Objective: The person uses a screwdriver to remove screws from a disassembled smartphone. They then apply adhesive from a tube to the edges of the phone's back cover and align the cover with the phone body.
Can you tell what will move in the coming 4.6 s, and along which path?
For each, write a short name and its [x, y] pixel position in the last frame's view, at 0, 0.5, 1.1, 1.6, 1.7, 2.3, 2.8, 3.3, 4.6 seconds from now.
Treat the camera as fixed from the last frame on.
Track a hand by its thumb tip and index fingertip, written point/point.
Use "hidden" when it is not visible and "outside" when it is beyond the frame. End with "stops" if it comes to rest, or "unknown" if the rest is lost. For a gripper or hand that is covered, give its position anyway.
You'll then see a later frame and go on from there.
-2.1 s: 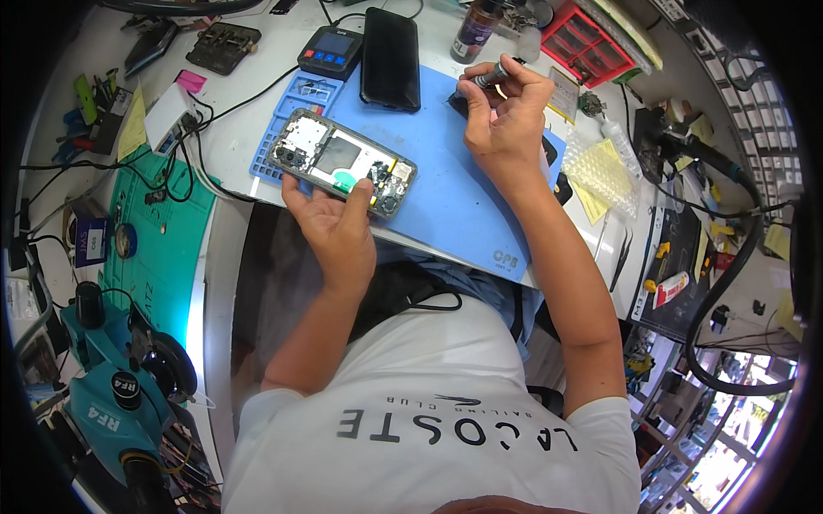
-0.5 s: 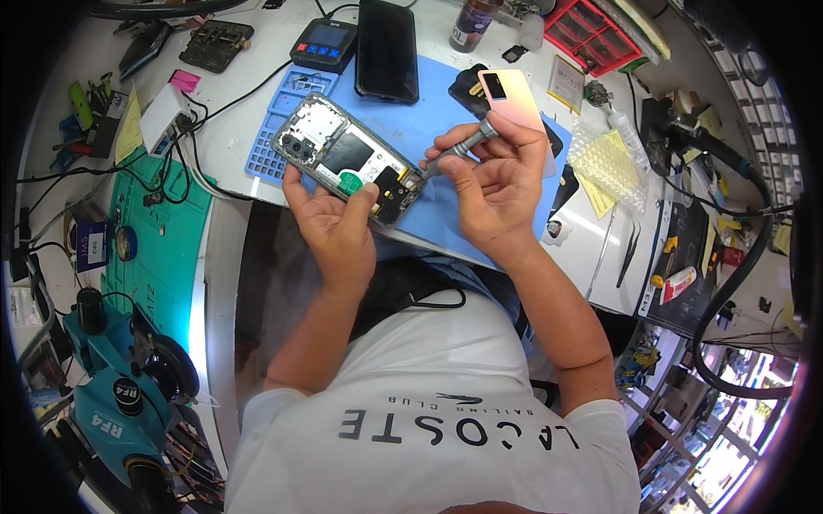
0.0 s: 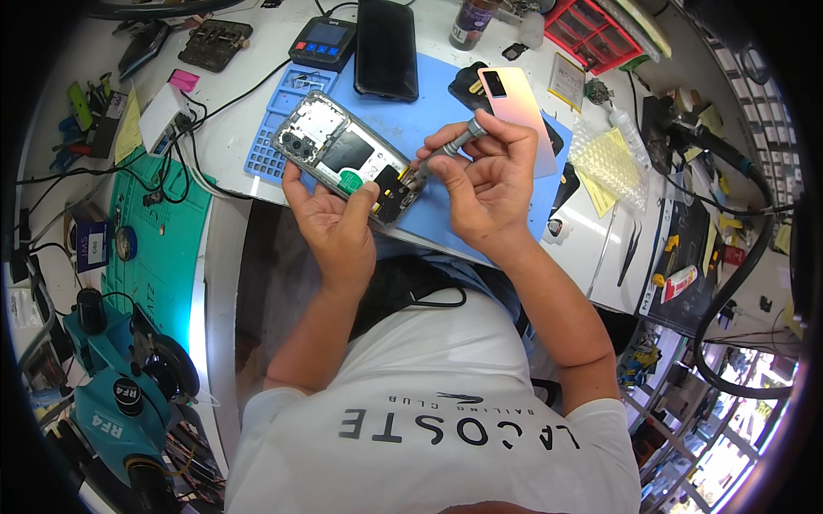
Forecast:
silver precision screwdriver: [449, 149] [453, 152] [452, 147] [423, 176] [426, 183] [426, 180] [423, 172] [485, 88] [473, 147]
right hand: [433, 164]/[475, 121] [430, 165]/[482, 121] [426, 157]/[476, 112] [417, 186]/[441, 153] [423, 194]/[430, 169] [425, 189]/[438, 165] [430, 181]/[443, 154] [460, 95]/[509, 64] [462, 148]/[505, 111]

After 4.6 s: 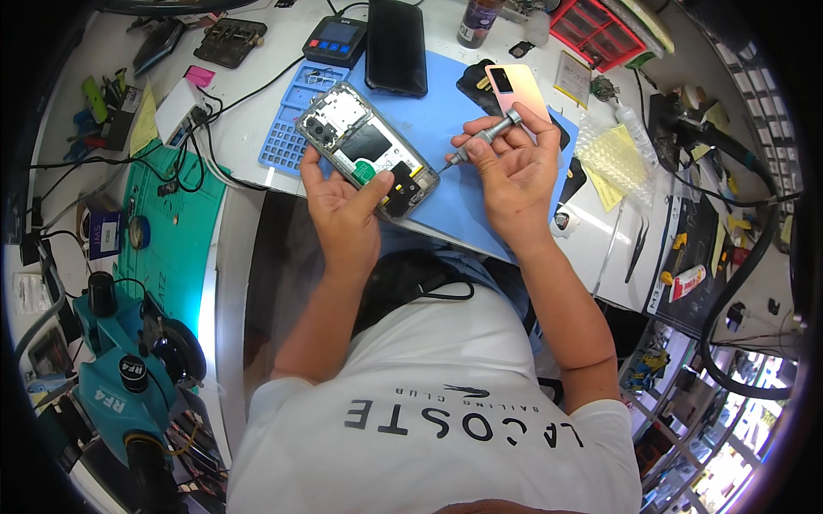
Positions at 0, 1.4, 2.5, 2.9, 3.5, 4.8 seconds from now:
silver precision screwdriver: [480, 140] [438, 169] [461, 172] [460, 181] [431, 206] [439, 193]
right hand: [469, 140]/[510, 106] [421, 187]/[458, 135] [440, 186]/[487, 148] [437, 195]/[490, 158] [445, 209]/[446, 198] [437, 206]/[453, 181]

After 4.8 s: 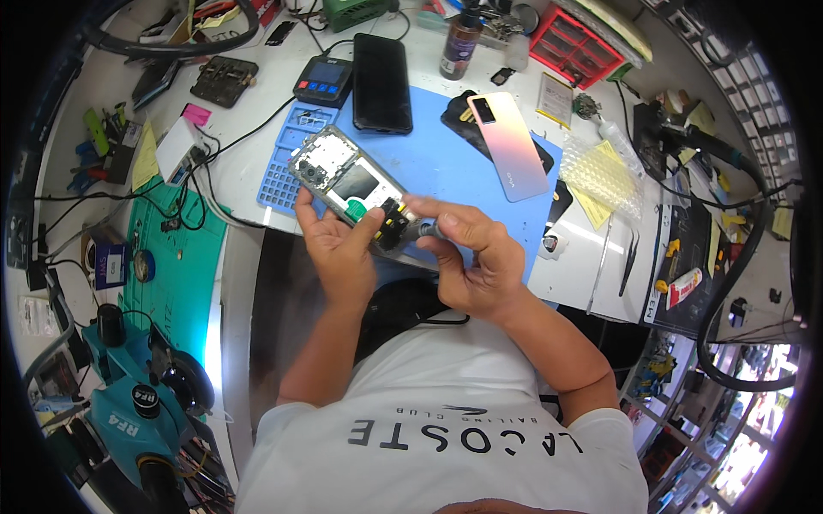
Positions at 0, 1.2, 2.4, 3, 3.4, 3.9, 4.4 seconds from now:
smartphone body: [355, 189] [382, 200] [427, 199] [446, 227] [451, 233] [453, 245] [455, 253]
silver precision screwdriver: [426, 229] [429, 151] stops
iridescent phone back cover: [509, 145] [512, 127] [452, 197] [462, 230] [465, 238] [465, 251] [471, 262]
left hand: [378, 209]/[321, 175] [368, 214]/[351, 167] [405, 200]/[420, 168] [392, 203]/[428, 181] [396, 207]/[431, 191] [423, 219]/[441, 210] [431, 235]/[437, 215]
right hand: [425, 240]/[436, 219] [492, 164]/[513, 126] [441, 246]/[482, 165] [465, 202]/[480, 154] [472, 199]/[474, 157] [467, 202]/[471, 164] [476, 246]/[490, 174]

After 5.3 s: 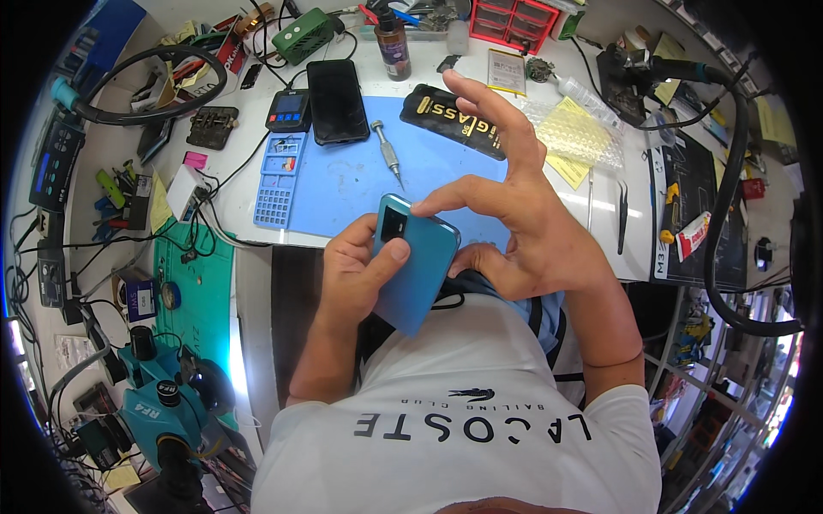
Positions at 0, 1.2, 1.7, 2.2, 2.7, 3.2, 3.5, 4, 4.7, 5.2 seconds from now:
smartphone body: [415, 261] [370, 212] [421, 220] [488, 254] [458, 199] [442, 197] [444, 202] [465, 284] [415, 221] [413, 231]
iridescent phone back cover: [415, 266] [373, 211] [422, 219] [487, 256] [458, 199] [442, 197] [444, 202] hidden hidden hidden
phone display panel: hidden hidden hidden hidden hidden hidden hidden [464, 281] [415, 219] [413, 230]
left hand: [400, 244]/[407, 221] [333, 170]/[375, 159] [371, 181]/[419, 182] [467, 230]/[477, 237] [398, 190]/[410, 171] [381, 198]/[408, 180] [392, 192]/[388, 153] [354, 326]/[423, 220] [359, 199]/[439, 183] [363, 206]/[434, 196]
right hand: [477, 260]/[433, 217] [632, 275]/[638, 267] [671, 313]/[662, 307] [491, 224]/[496, 217] [502, 211]/[514, 168] [481, 224]/[492, 196] [477, 231]/[490, 205] [490, 234]/[487, 231] [472, 188]/[471, 156] [462, 173]/[461, 151]

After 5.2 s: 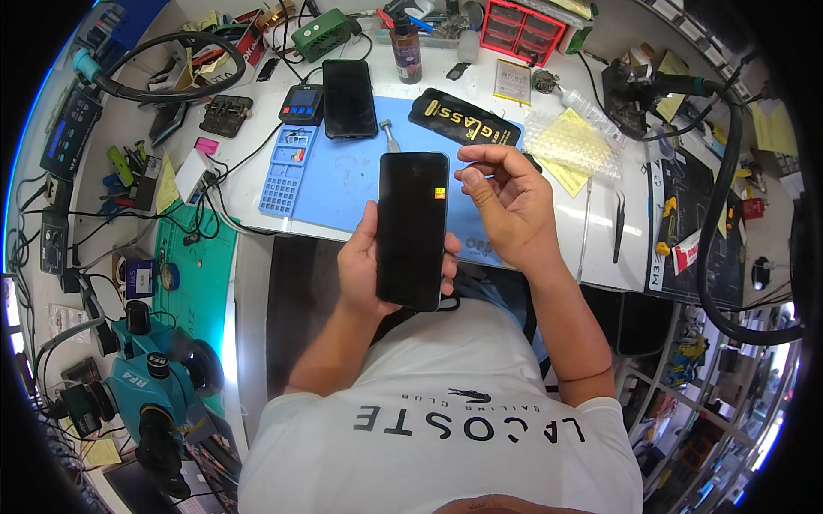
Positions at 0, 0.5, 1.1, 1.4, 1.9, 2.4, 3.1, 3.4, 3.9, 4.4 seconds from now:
smartphone body: [413, 231] [409, 232] [419, 233] [404, 225] [423, 246] [433, 254] stops
phone display panel: [413, 230] [409, 231] [424, 242] [433, 244] [440, 206] [456, 226] [457, 228] [457, 229] [458, 230] [451, 223]
left hand: [366, 204]/[435, 198] [365, 206]/[435, 204] [371, 215]/[443, 211] [411, 281]/[427, 203] [427, 250]/[409, 185] [420, 250]/[455, 215] [417, 251]/[480, 206] [412, 258]/[475, 205] [408, 257]/[459, 198] [408, 256]/[453, 194]
right hand: [463, 176]/[464, 156] [453, 185]/[449, 165] [461, 190]/[462, 185] [467, 184]/[473, 180] [486, 213]/[474, 169] [489, 239]/[470, 216] [518, 265]/[491, 242] [515, 267]/[495, 245] [495, 246]/[491, 235] [482, 242]/[476, 231]

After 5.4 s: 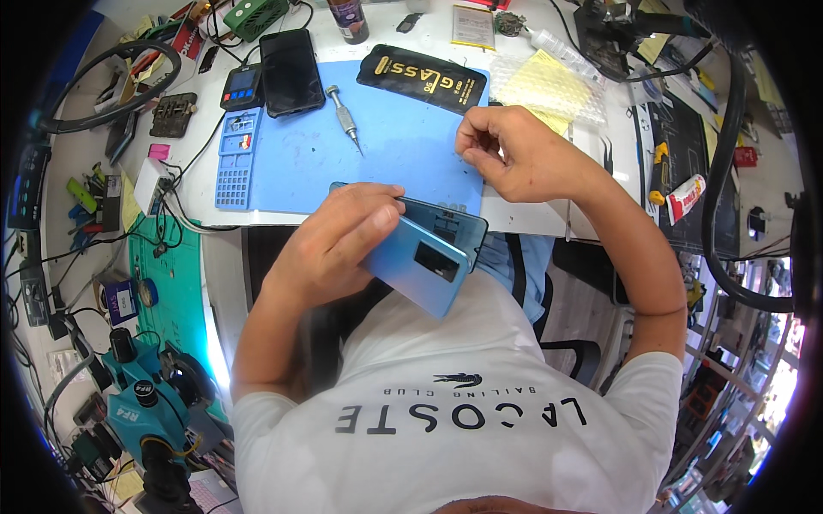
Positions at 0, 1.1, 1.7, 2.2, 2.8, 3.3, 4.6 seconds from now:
smartphone body: [397, 252] [239, 208] [213, 207] [299, 160] [395, 196] [410, 213] [372, 151]
iridescent phone back cover: [397, 256] hidden hidden hidden [394, 198] [410, 214] [366, 152]
phone display panel: [424, 218] [260, 181] [245, 186] [342, 148] [448, 167] [465, 184] [416, 141]
red and white adhesive tube: [685, 198] [685, 198] [685, 198] [680, 206] [669, 250] [587, 191] [524, 138]
left hand: [383, 238]/[399, 204] [296, 205]/[249, 156] [271, 214]/[249, 161] [358, 200]/[303, 130] [386, 215]/[401, 150] [407, 224]/[426, 168] [407, 194]/[359, 127]
right hand: [472, 154]/[470, 155] [416, 275]/[421, 268] [423, 349]/[465, 348] [679, 211]/[689, 191] [693, 269]/[679, 234] [602, 180]/[573, 167] [518, 175]/[506, 123]

